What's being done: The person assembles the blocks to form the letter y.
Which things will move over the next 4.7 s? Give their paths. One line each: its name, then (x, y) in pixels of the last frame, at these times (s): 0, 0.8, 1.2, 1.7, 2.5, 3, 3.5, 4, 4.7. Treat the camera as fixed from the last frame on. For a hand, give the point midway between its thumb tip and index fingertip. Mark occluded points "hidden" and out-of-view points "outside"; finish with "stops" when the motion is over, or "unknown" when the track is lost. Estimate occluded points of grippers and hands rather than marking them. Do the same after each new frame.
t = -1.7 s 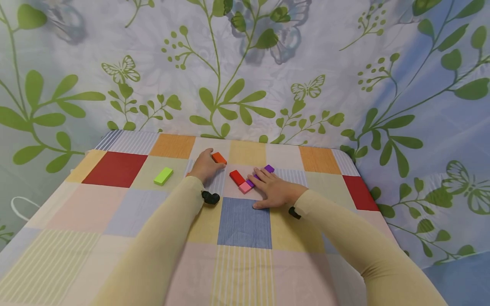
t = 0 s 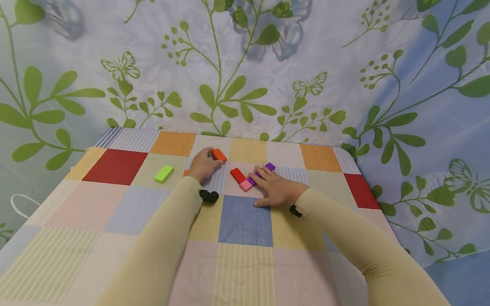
orange rectangular block: (219, 155) (219, 154) (220, 154) (224, 156) (227, 159) stops
left hand: (220, 156) (220, 154) (221, 155) (226, 156) (229, 159) (230, 161) stops

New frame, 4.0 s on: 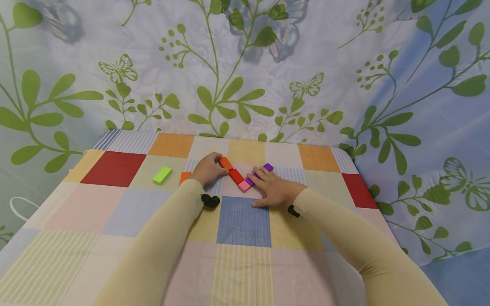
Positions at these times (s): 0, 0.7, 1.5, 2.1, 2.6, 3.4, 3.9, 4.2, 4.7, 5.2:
left hand: (228, 164) (228, 164) (228, 165) (229, 165) (226, 163) (203, 168) (192, 176) (190, 180) stops

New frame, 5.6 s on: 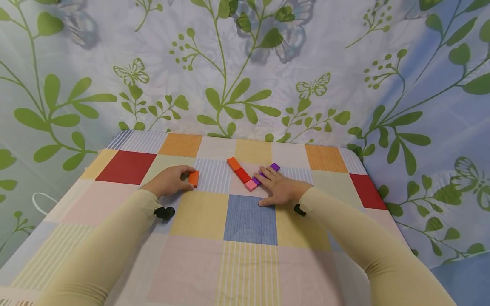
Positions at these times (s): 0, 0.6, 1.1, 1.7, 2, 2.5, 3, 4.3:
orange rectangular block: (193, 178) (193, 179) (194, 179) (196, 179) (201, 178) (208, 181) (216, 184) (235, 194)

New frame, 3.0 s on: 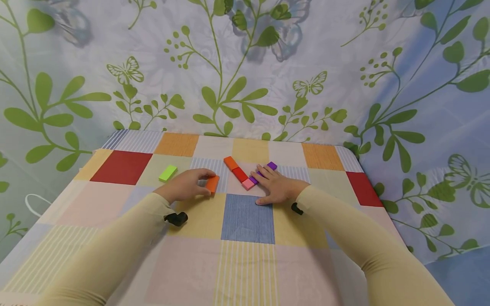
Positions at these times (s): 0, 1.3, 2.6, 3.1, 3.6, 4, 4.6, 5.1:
orange rectangular block: (212, 184) (231, 194) (239, 194) stops
left hand: (217, 185) (236, 196) (242, 195) stops

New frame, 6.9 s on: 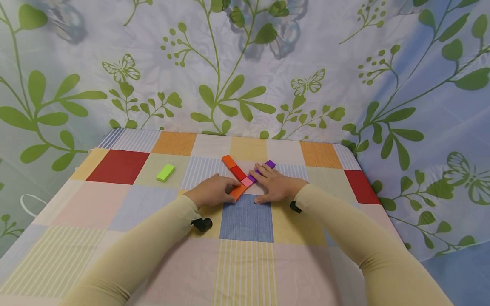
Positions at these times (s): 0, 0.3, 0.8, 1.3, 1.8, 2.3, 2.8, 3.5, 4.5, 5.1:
left hand: (242, 194) (241, 194) (218, 182) (192, 172) (180, 170) (172, 172) (170, 174) (170, 175) (172, 174) (178, 176)

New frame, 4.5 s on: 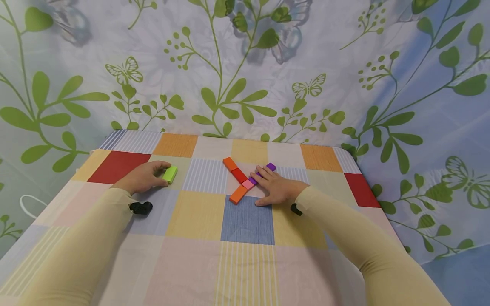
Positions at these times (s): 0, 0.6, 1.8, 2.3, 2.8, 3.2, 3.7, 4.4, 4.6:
lime green rectangular block: (170, 174) (176, 177) (206, 192) (215, 199) (221, 205) (224, 209) (225, 209) stops
left hand: (173, 176) (180, 178) (210, 193) (218, 200) (223, 207) (226, 211) stops

